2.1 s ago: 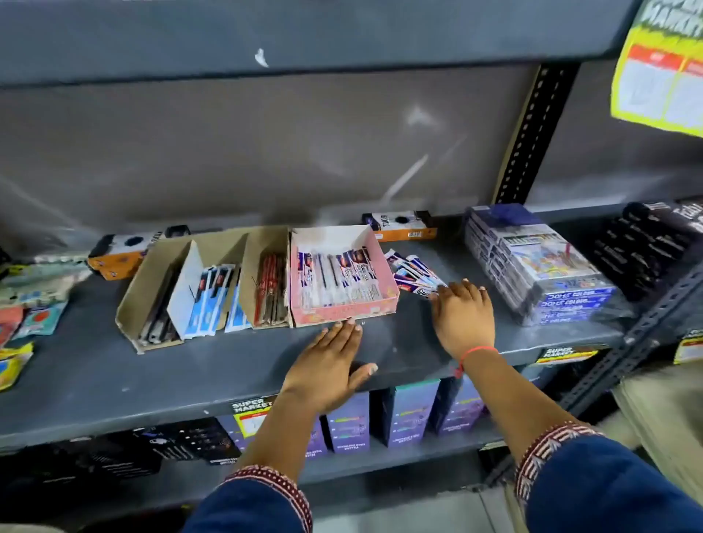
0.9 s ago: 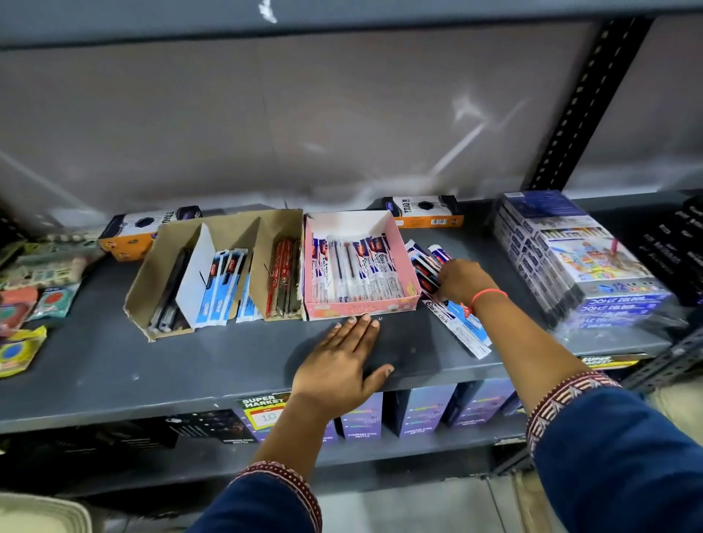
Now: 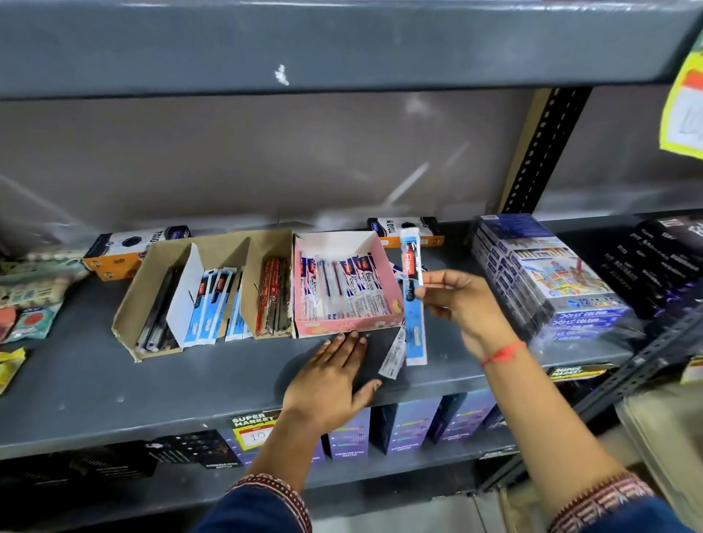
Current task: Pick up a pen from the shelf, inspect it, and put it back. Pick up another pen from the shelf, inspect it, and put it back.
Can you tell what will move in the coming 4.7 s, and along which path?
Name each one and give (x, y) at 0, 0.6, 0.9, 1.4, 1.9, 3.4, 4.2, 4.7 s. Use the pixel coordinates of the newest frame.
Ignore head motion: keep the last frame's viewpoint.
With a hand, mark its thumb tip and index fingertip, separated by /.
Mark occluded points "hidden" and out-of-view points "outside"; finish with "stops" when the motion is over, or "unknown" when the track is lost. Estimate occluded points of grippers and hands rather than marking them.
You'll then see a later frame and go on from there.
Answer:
blue Flair pen packet: (413, 297) (397, 291) (367, 296) (243, 306) (215, 307) hidden hidden hidden
blue Flair pen packet: hidden hidden hidden (448, 306) (448, 306) (448, 306) (437, 295) (448, 300)
left hand: (379, 378)/(365, 327) (375, 372)/(364, 328) (362, 366)/(354, 331) (224, 376)/(226, 352) (190, 374)/(191, 371) (318, 386)/(310, 345) (373, 364)/(355, 357) (373, 368)/(363, 327)
right hand: (411, 294)/(413, 283) (397, 289)/(400, 277) (370, 291)/(367, 280) (246, 294)/(240, 273) (217, 276)/(223, 266) (402, 291)/(404, 276) (440, 303)/(445, 296) (447, 304)/(452, 300)

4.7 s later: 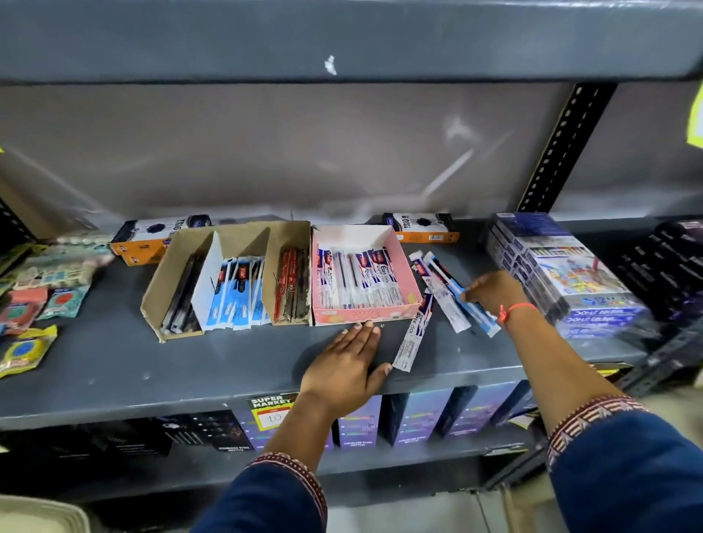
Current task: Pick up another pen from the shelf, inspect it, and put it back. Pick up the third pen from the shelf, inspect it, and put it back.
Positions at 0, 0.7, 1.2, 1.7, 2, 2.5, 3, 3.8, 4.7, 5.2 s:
blue Flair pen packet: (462, 295) (404, 277) (376, 277) (262, 293) (230, 297) (225, 296) (231, 298) hidden hidden hidden
white and purple pen packet: (439, 292) (439, 292) (439, 292) (439, 292) (439, 292) (439, 292) (439, 292) (439, 292) (439, 293) (447, 265)
left hand: (387, 357)/(378, 317) (377, 360)/(364, 319) (372, 365)/(364, 319) (272, 373)/(259, 331) (220, 369)/(217, 328) (229, 376)/(222, 356) (227, 373)/(219, 351) (330, 361)/(316, 374) (406, 352)/(389, 361) (415, 362)/(398, 316)
right hand: (461, 298)/(466, 295) (406, 292)/(408, 294) (379, 291)/(378, 291) (274, 304)/(274, 288) (248, 305)/(237, 286) (241, 283)/(244, 280) (244, 283)/(247, 283) (332, 271)/(316, 255) (451, 302)/(450, 304) (443, 293)/(448, 287)

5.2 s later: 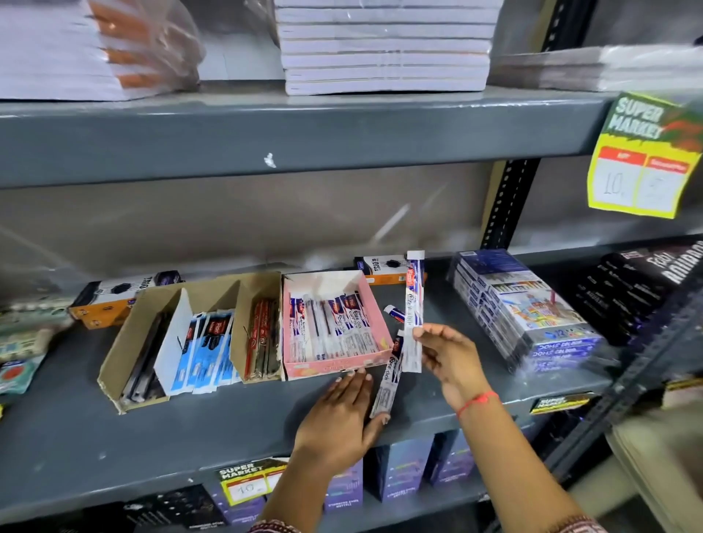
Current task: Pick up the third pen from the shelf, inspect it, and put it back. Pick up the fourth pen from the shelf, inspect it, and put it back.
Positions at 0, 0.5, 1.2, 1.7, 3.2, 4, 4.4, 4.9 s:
white and purple pen packet: (413, 311) (403, 327) (351, 319) hidden hidden hidden hidden hidden
white and purple pen packet: (400, 316) (400, 316) (400, 316) (420, 328) (386, 313) (357, 322) hidden hidden
left hand: (389, 414)/(372, 364) (385, 412)/(370, 368) (382, 402)/(366, 401) (381, 401)/(363, 408) (390, 419)/(373, 364) (380, 399)/(362, 399) (386, 414)/(369, 368) (341, 426)/(323, 373)
right hand: (412, 338)/(416, 332) (402, 357)/(402, 356) (367, 313)/(362, 309) (438, 327)/(437, 324) (375, 333)/(383, 336) (372, 319)/(367, 316) (416, 360)/(421, 353) (397, 386)/(397, 374)

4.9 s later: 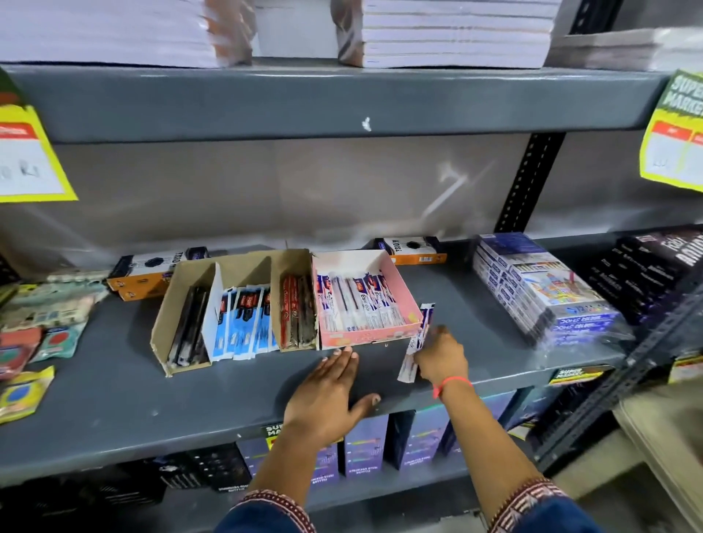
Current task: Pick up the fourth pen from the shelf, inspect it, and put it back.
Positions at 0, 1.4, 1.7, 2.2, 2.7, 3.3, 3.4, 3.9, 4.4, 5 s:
white and purple pen packet: (416, 343) (368, 286) (375, 292) hidden hidden hidden hidden hidden hidden hidden
left hand: (378, 389)/(356, 343) (375, 391)/(354, 341) (377, 392)/(353, 343) (378, 391)/(354, 342) (376, 392)/(355, 340) (350, 382)/(328, 346) (346, 379)/(328, 357) (340, 377)/(323, 372) (338, 376)/(325, 378) (342, 385)/(326, 361)
right hand: (426, 355)/(425, 345) (387, 297)/(377, 286) (392, 303)/(387, 299) (338, 319)/(344, 300) (351, 307)/(351, 280) (364, 300)/(360, 299) (362, 306)/(362, 302) (367, 304)/(362, 302) (378, 298)/(377, 296) (379, 312)/(376, 313)

